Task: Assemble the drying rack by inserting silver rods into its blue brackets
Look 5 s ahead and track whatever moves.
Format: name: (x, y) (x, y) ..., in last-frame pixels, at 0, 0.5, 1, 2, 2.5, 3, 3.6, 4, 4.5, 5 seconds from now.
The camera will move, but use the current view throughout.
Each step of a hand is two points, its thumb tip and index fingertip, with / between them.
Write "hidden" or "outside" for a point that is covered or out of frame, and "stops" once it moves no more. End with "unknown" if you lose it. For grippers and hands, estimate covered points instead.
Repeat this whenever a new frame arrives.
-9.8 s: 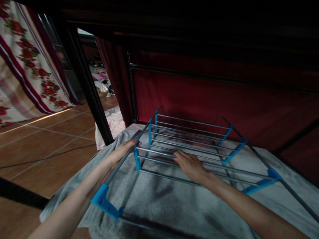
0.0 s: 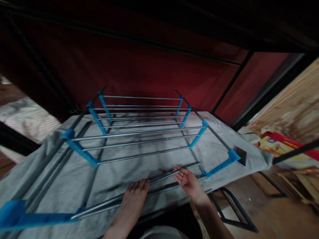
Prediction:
silver metal rod: (146, 184) (152, 179) (149, 178) (145, 176) (143, 176) (141, 171) (142, 161) (143, 158) (144, 156) (143, 154)
left hand: (137, 192)/(148, 183) (138, 188)/(145, 183) (138, 186)/(144, 182) (140, 180)/(143, 175) (137, 179)/(143, 176) (137, 177)/(142, 172) (137, 166)/(140, 161) (138, 163)/(142, 159) (140, 160)/(143, 157) (140, 158)/(143, 154)
right hand: (179, 170)/(180, 169) (180, 172)/(181, 170) (180, 171)/(178, 169) (178, 213)/(170, 208) (174, 212)/(171, 213) (173, 198)/(170, 202) (185, 149)/(185, 150) (185, 145)/(186, 146) (184, 144)/(186, 146) (186, 145)/(187, 146)

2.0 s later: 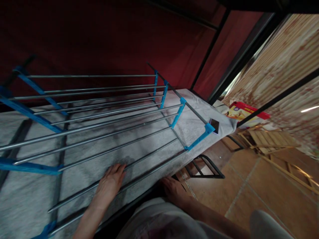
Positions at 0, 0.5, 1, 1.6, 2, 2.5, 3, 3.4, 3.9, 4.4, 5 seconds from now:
silver metal rod: (129, 166) (126, 167) (122, 163) (120, 154) (121, 150) (121, 148) (120, 146) (119, 145) (117, 143) (117, 144) (119, 143)
left hand: (123, 172)/(126, 166) (119, 172)/(126, 166) (117, 170)/(123, 164) (115, 160)/(118, 154) (116, 157)/(120, 151) (117, 154)/(121, 149) (117, 151)/(121, 146) (120, 147)/(122, 143) (120, 145)/(123, 142) (120, 144)/(124, 141) (103, 155)/(107, 146)
right hand: (165, 187)/(158, 186) (162, 188)/(160, 189) (159, 178)/(157, 182) (166, 131)/(166, 132) (165, 127)/(166, 128) (164, 126)/(166, 128) (167, 127)/(168, 128) (176, 126)/(174, 119) (175, 127)/(171, 120) (174, 128)/(175, 120) (140, 138)/(132, 137)

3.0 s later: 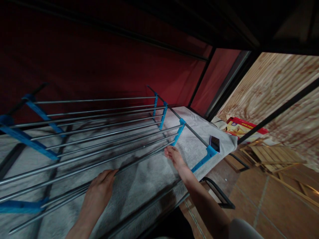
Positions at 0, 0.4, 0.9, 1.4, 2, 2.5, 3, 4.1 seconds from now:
left hand: (114, 178)/(118, 171) (118, 174)/(120, 168) (118, 171)/(121, 167) (118, 170)/(122, 166) (97, 185)/(103, 174) (4, 224)/(8, 213) outside/(31, 202) outside/(27, 205)
right hand: (168, 148)/(169, 148) (177, 146)/(175, 139) (176, 147)/(172, 140) (175, 149)/(176, 140) (139, 162)/(132, 160) (124, 170)/(117, 169) (95, 183)/(90, 183) (54, 205)/(50, 199)

